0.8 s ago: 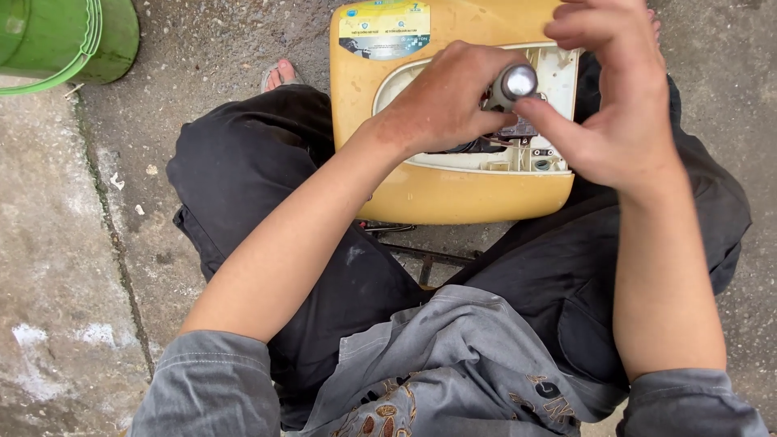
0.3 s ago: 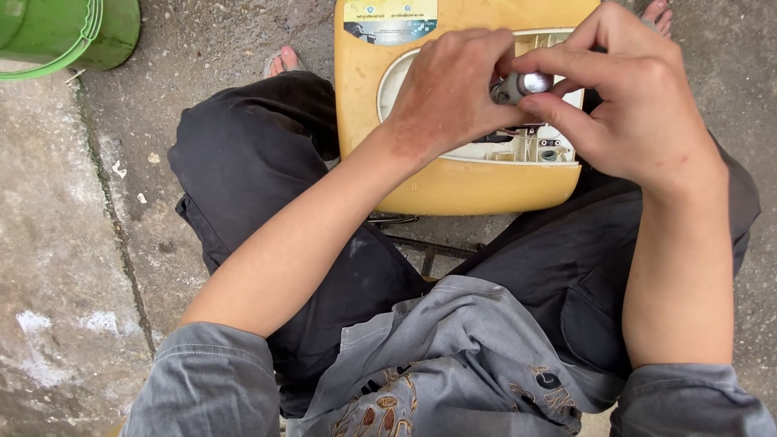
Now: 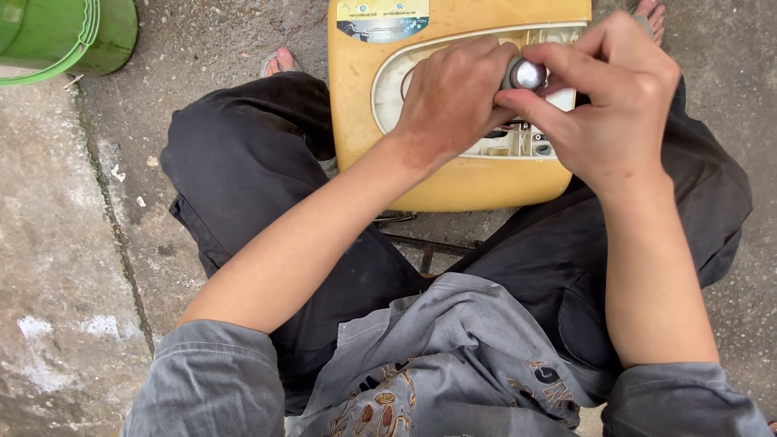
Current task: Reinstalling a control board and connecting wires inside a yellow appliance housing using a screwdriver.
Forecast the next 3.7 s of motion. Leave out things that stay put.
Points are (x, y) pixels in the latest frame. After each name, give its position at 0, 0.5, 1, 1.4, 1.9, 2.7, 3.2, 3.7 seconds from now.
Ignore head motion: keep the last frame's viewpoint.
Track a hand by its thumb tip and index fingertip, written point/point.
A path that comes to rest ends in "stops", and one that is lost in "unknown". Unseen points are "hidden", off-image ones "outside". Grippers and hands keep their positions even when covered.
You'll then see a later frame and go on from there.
gray-handled screwdriver with metal cap: (522, 76) (521, 75) (514, 87) (525, 71) (499, 86) (468, 93) (467, 81) (309, 175)
left hand: (527, 97)/(505, 72) (517, 93)/(508, 83) (503, 105)/(504, 87) (517, 82)/(487, 80) (504, 108)/(493, 95) (501, 117)/(503, 105) (492, 106)/(491, 110) (304, 170)/(314, 183)
right hand: (494, 89)/(525, 50) (498, 78)/(527, 46) (521, 105)/(521, 50) (482, 77)/(557, 74) (479, 104)/(514, 65) (638, 267)/(636, 263) (587, 215)/(591, 209) (595, 168)/(594, 165)

